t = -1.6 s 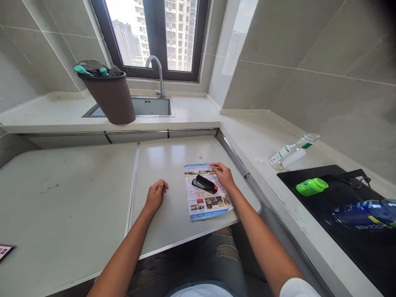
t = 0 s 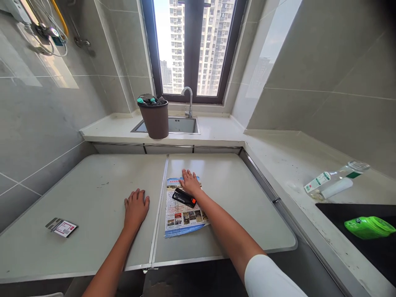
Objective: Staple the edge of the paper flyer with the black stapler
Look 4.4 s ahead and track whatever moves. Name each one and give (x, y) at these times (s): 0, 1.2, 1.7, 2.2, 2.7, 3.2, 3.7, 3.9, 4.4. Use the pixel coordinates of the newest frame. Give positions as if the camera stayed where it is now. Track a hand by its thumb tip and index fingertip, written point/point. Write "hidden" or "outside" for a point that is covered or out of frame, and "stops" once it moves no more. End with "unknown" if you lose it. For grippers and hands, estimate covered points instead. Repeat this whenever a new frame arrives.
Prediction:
black stapler with red button: (184, 198) (196, 206) (209, 205) (210, 205) (208, 201) (208, 200) (209, 201) (208, 200) (196, 203)
blue and white paper flyer: (184, 207) (196, 216) (211, 214) stops
left hand: (146, 197)/(144, 193) (146, 197)/(143, 192) (170, 197)/(171, 195) (198, 208)/(200, 199) (197, 207)/(198, 198) (196, 206)/(197, 200) (195, 205)/(195, 196) (195, 202)/(193, 193) (176, 189)/(186, 189)
right hand: (180, 180)/(182, 171) (191, 186)/(195, 175) (205, 186)/(209, 176) (208, 209)/(208, 198) (210, 205)/(208, 197) (217, 204)/(217, 200) (216, 203)/(217, 196) (210, 206)/(210, 193) (205, 207)/(195, 204)

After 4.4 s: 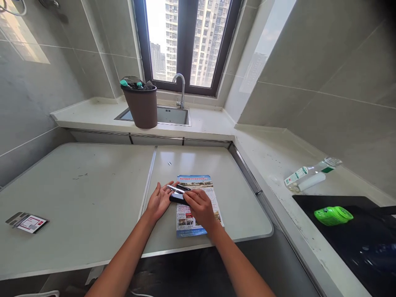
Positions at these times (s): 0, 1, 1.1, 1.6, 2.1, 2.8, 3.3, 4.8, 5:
black stapler with red button: (182, 195) (200, 189) stops
small silver staple strips: hidden (165, 193) (166, 193) hidden hidden (211, 164) stops
left hand: (162, 181)/(173, 181) (164, 186)/(167, 185) (164, 184)/(169, 183) (165, 184)/(179, 185) (167, 184)/(181, 184) (150, 186)/(148, 201) (150, 185)/(147, 199) (169, 174)/(173, 173) (170, 180)/(170, 180)
right hand: (190, 199)/(180, 196) (201, 191)/(201, 187) (201, 190)/(203, 186) (169, 205)/(164, 201) (177, 194)/(173, 193) (213, 166)/(211, 166) (210, 164)/(208, 163) (222, 201)/(221, 204) (220, 200)/(220, 205)

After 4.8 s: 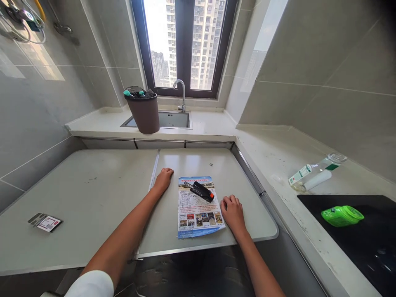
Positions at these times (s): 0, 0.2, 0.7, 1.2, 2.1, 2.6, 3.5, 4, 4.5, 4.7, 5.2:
black stapler with red button: (202, 191) (202, 191) (201, 191) (198, 198) (197, 200) (197, 199) (198, 199) (198, 199) (201, 197) stops
left hand: (171, 176)/(175, 174) (172, 181)/(172, 182) (181, 191)/(183, 191) (183, 196)/(187, 193) (185, 200)/(188, 197) (185, 199)/(187, 198) (186, 199)/(188, 198) (186, 199)/(189, 198) (186, 200)/(189, 199) (186, 201)/(190, 200) (185, 198)/(188, 198)
right hand: (224, 201)/(223, 205) (222, 201)/(222, 206) (204, 195)/(203, 187) (202, 202)/(199, 196) (201, 203)/(198, 197) (202, 203)/(199, 197) (202, 203)/(199, 197) (202, 202)/(199, 196) (204, 200)/(202, 193) stops

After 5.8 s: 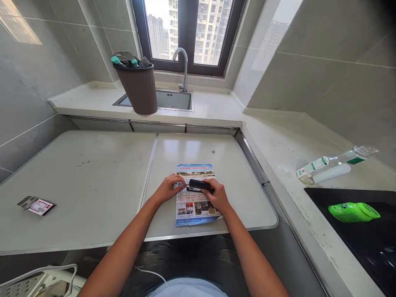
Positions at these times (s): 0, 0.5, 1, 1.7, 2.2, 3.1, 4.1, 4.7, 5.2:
black stapler with red button: (200, 186) (203, 184) (199, 195) (227, 176) (227, 181) (224, 179) (223, 176) stops
left hand: (184, 186)/(186, 186) (184, 186)/(186, 186) (189, 200)/(190, 187) (186, 185)/(188, 179) (186, 187)/(189, 179) (187, 191)/(189, 182) stops
right hand: (203, 189)/(201, 182) (205, 188)/(204, 181) (202, 197)/(199, 191) (227, 177)/(229, 173) (227, 183)/(225, 177) (228, 180)/(220, 173) (227, 180)/(216, 171) (222, 183)/(211, 175) (227, 180)/(221, 167)

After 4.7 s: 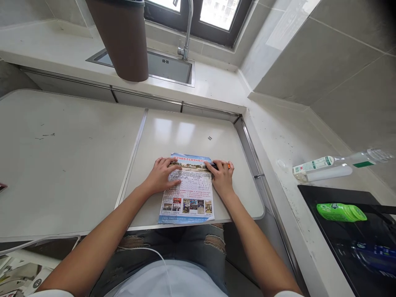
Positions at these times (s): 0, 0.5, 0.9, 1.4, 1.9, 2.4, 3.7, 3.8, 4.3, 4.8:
black stapler with red button: (219, 167) (218, 165) (208, 168) (203, 173) (221, 176) (221, 176) (221, 176) (221, 176) (216, 170) (199, 166)
blue and white paper flyer: (188, 188) (189, 189) (187, 190) (206, 187) (221, 186) (221, 187) (221, 187) (221, 187) (215, 181) (196, 176)
left hand: (180, 180)/(181, 170) (179, 180)/(181, 169) (177, 170)/(179, 167) (165, 157)/(170, 161) (160, 155)/(165, 160) (156, 158)/(156, 157) (118, 158)/(113, 151) stops
right hand: (216, 172)/(205, 163) (222, 170)/(217, 156) (213, 174)/(213, 160) (209, 180)/(206, 166) (240, 168)/(238, 167) (238, 169)/(239, 175) (215, 151)/(214, 146) (213, 152)/(212, 145) (208, 149)/(208, 139) (193, 145)/(195, 135)

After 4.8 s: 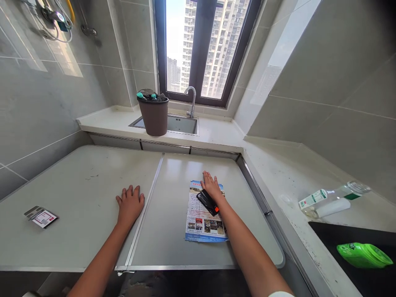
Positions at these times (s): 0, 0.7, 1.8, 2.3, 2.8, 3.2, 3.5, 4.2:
black stapler with red button: (208, 202) (169, 205) (198, 211) (199, 210) (198, 208) (195, 203) (196, 200) (198, 199)
blue and white paper flyer: (206, 212) (165, 218) (197, 222) stops
left hand: (140, 195)/(137, 188) (140, 195)/(137, 188) (140, 194)/(140, 190) (182, 211)/(185, 205) (182, 211)/(184, 205) (181, 211)/(184, 202) (183, 209)/(185, 199) (187, 204)/(186, 200)
right hand: (202, 182)/(203, 173) (165, 183)/(167, 173) (194, 187)/(197, 177) (195, 186)/(195, 179) (196, 212)/(201, 201) (201, 209)/(197, 201) (198, 208)/(196, 199) (210, 196)/(209, 201)

